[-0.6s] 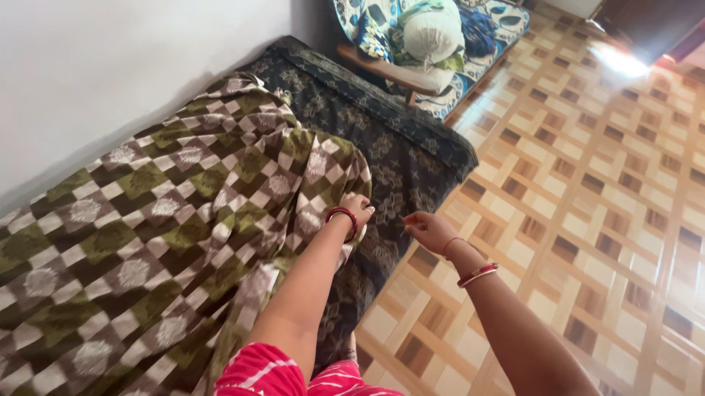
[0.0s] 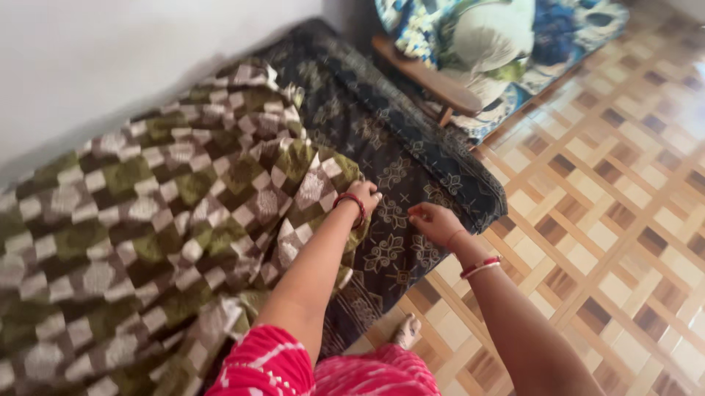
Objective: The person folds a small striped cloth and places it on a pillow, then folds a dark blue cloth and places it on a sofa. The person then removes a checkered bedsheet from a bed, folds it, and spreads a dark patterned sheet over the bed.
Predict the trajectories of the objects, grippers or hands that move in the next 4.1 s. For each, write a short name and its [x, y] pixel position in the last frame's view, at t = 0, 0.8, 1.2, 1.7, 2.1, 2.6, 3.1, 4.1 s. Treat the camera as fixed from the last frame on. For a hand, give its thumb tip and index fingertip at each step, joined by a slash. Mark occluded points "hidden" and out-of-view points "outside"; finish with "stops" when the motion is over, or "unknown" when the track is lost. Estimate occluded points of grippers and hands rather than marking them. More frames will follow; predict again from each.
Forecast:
green and brown checkered bedsheet: [160, 242] [176, 225] [171, 226] [188, 203] [181, 222] [184, 217] [199, 216] [233, 207]
left hand: [381, 195]/[374, 188] [357, 190]/[348, 189] [351, 196]/[341, 194] [333, 181]/[312, 166] [311, 185]/[312, 180] [299, 209]/[291, 214] [314, 171]/[311, 167] [406, 149]/[375, 132]
right hand: [412, 222]/[411, 214] [379, 189]/[377, 185] [361, 194]/[360, 191] [328, 164]/[324, 175] [335, 176]/[329, 189] [338, 136]/[333, 131] [344, 158]/[335, 166] [392, 123]/[385, 132]

